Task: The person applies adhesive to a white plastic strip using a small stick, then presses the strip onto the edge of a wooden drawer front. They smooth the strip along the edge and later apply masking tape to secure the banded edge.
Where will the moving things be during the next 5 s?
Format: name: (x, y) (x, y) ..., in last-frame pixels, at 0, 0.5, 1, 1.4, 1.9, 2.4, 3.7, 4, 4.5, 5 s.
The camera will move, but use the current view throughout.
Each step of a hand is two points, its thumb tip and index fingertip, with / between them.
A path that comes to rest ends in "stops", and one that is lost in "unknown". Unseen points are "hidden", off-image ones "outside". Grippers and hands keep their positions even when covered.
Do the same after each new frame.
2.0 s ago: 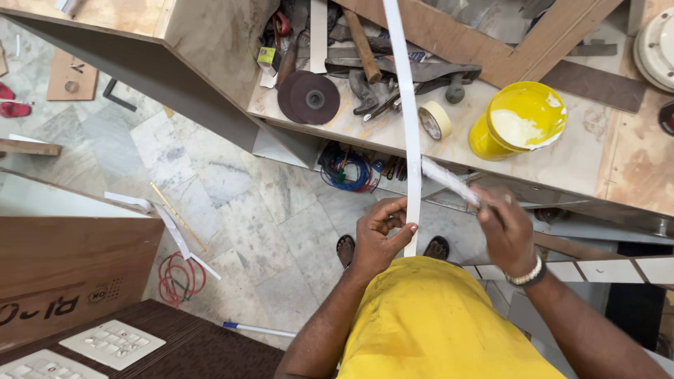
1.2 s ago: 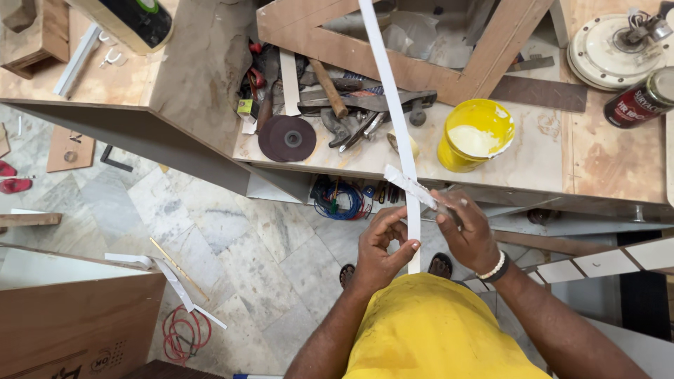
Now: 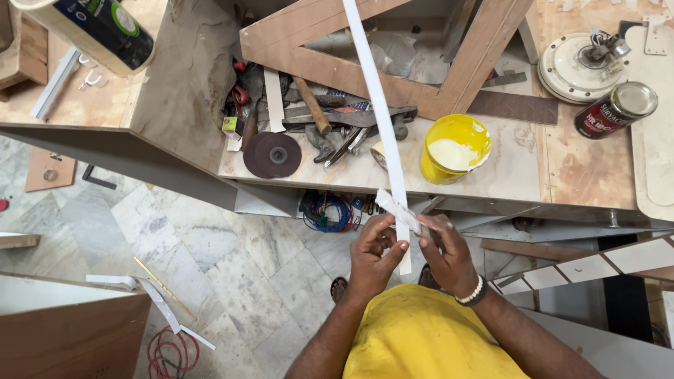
long white plastic edge strip: (386, 128) (383, 132) (377, 139) (395, 148) (385, 144) (370, 138) (381, 153) (380, 154) (384, 155) (388, 163)
small flat glue spreader stick: (400, 213) (430, 210) (439, 210) (445, 219) (428, 204) (452, 244) (436, 210) (427, 230) (432, 243) (482, 281)
left hand: (405, 243)/(395, 216) (414, 240)/(401, 211) (379, 191)/(394, 175) (400, 181)/(413, 165) (399, 181)/(408, 165) (381, 170)/(390, 154) (388, 177)/(396, 163) (384, 175)/(391, 161) stops
right hand: (423, 241)/(421, 219) (416, 246)/(431, 216) (427, 253)/(438, 222) (434, 267)/(446, 227) (456, 231)/(443, 211) (474, 263)/(464, 241) (466, 219)/(453, 208) (459, 235)/(445, 223) (465, 248)/(453, 234) (505, 280)/(494, 268)

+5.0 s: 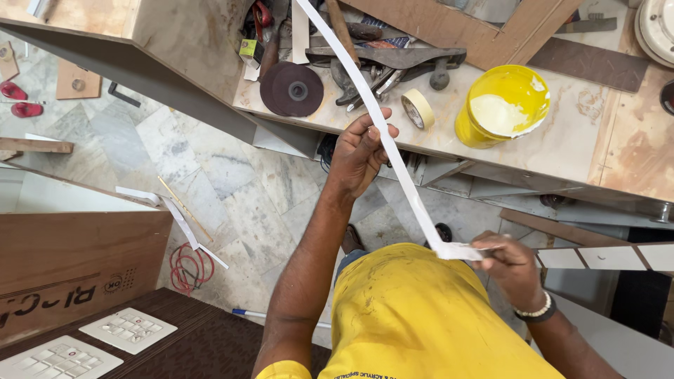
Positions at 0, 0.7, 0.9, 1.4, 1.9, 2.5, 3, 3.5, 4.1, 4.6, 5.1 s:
long white plastic edge strip: (378, 118) (359, 109) (327, 81) (329, 73) (338, 78) (349, 102) (297, 121) (321, 142) (304, 151) (342, 165) (340, 199)
small flat glue spreader stick: (463, 252) (412, 239) (389, 257) (381, 248) (392, 250) (548, 130) (530, 119) stops
left hand: (373, 131)/(387, 112) (355, 124)/(368, 106) (332, 118)/(345, 102) (335, 116)/(348, 100) (344, 121)/(356, 105) (383, 167)/(381, 149) (356, 204)/(351, 188) (353, 210)/(350, 193) (350, 215)/(346, 200) (408, 202)/(403, 192) (376, 206)/(375, 199)
right hand: (482, 262)/(475, 247) (438, 245)/(428, 232) (436, 250)/(424, 240) (431, 253)/(424, 240) (431, 258)/(423, 245) (589, 158)/(600, 140) (521, 200)/(513, 177) (440, 180)/(442, 167) (440, 196)/(441, 190) (437, 226)/(421, 222) (414, 208)/(411, 205)

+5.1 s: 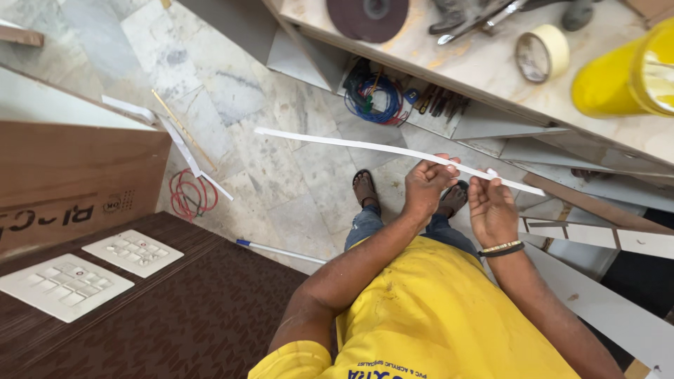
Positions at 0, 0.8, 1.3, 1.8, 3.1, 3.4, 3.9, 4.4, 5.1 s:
long white plastic edge strip: (402, 152) (439, 174) (477, 216) (443, 233) (442, 264) (428, 258) (387, 227) (356, 196) (352, 180)
white sliding wooden drawer: hidden hidden (398, 89) (397, 108) stops
left hand: (451, 169)/(447, 159) (364, 131)/(368, 124) (339, 61)/(344, 70) (291, 114)/(260, 81) (507, 235)/(519, 185) (453, 207)/(471, 165) (275, 109)/(263, 81) (277, 115)/(256, 75) (271, 156)/(287, 175)
right hand: (496, 179)/(489, 174) (480, 196)/(486, 193) (504, 227)/(511, 230) (474, 255)/(478, 258) (477, 293)/(477, 292) (470, 295)/(470, 297) (427, 238)/(431, 239) (396, 205)/(402, 207) (407, 203)/(408, 205)

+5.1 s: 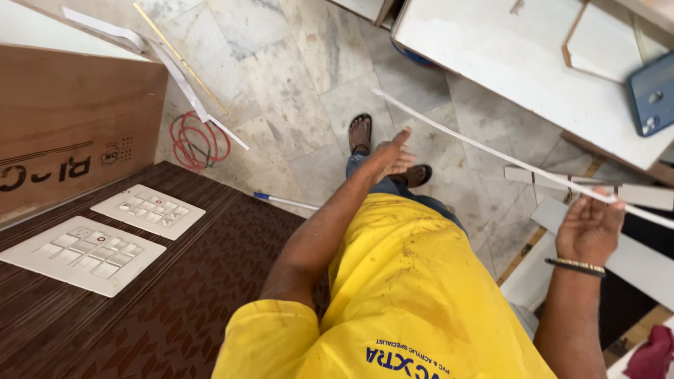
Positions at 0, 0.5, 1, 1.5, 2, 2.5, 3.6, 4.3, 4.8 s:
long white plastic edge strip: (521, 165) (546, 222) (571, 250) (625, 299) (614, 290) (634, 286) (618, 273) (533, 185) (511, 146)
left hand: (403, 131)/(405, 150) (391, 43)/(418, 47) (457, 72)/(489, 79) (583, 113)/(598, 124) (593, 169)/(579, 168) (509, 167)/(500, 175) (562, 106)/(556, 110) (366, 62)/(364, 63) (378, 111)/(383, 111)
right hand: (624, 201)/(613, 200) (607, 252)/(599, 251) (620, 279)/(611, 277) (663, 325)/(660, 326) (664, 335)/(658, 335) (670, 311)/(663, 311) (647, 292)/(646, 292) (578, 203)/(582, 200) (605, 168)/(594, 164)

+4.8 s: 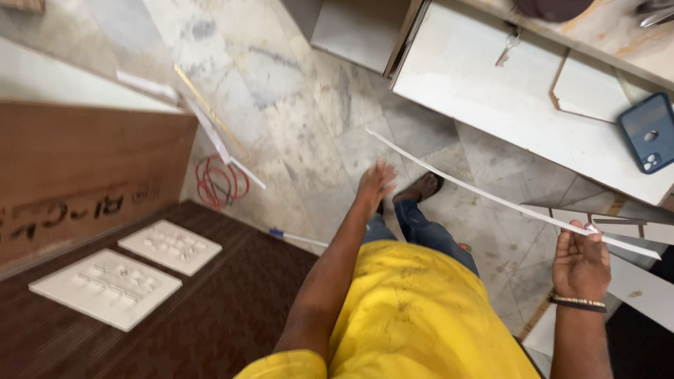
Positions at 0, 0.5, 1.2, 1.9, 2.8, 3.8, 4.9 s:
long white plastic edge strip: (508, 204) (504, 187) (495, 188) (497, 171) (488, 163) (516, 169) (518, 175)
left hand: (380, 164)/(385, 163) (391, 119)/(391, 113) (377, 129)/(379, 121) (382, 112)/(383, 108) (372, 108)/(379, 98) (385, 103)/(387, 105) (387, 111)/(386, 112)
right hand: (600, 234)/(590, 229) (606, 218)/(591, 210) (612, 214)/(595, 213) (607, 208)/(591, 203) (584, 209)/(582, 200) (605, 210)/(591, 205) (606, 213)/(595, 212)

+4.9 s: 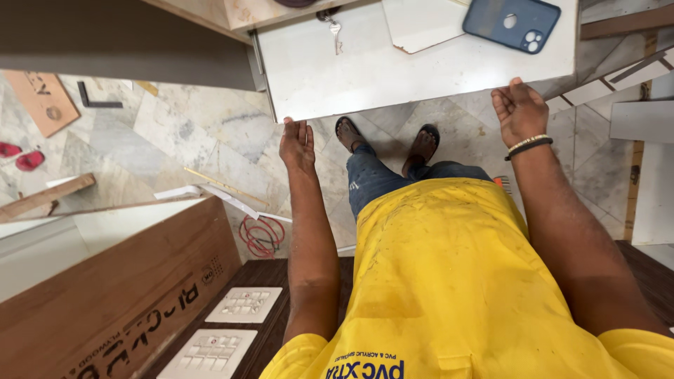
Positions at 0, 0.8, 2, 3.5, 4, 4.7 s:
long white plastic edge strip: (421, 99) (443, 102) (514, 111) (502, 112) (507, 115) (450, 110)
left hand: (286, 121)/(293, 119) (296, 117)/(299, 122) (407, 122)/(402, 125) (401, 125)/(392, 119) (373, 128)/(368, 126) (362, 126)/(364, 125)
right hand: (517, 79)/(511, 83) (537, 84)/(525, 84) (491, 118)/(496, 116) (440, 126)/(436, 129) (472, 123)/(469, 126) (413, 119)/(408, 124)

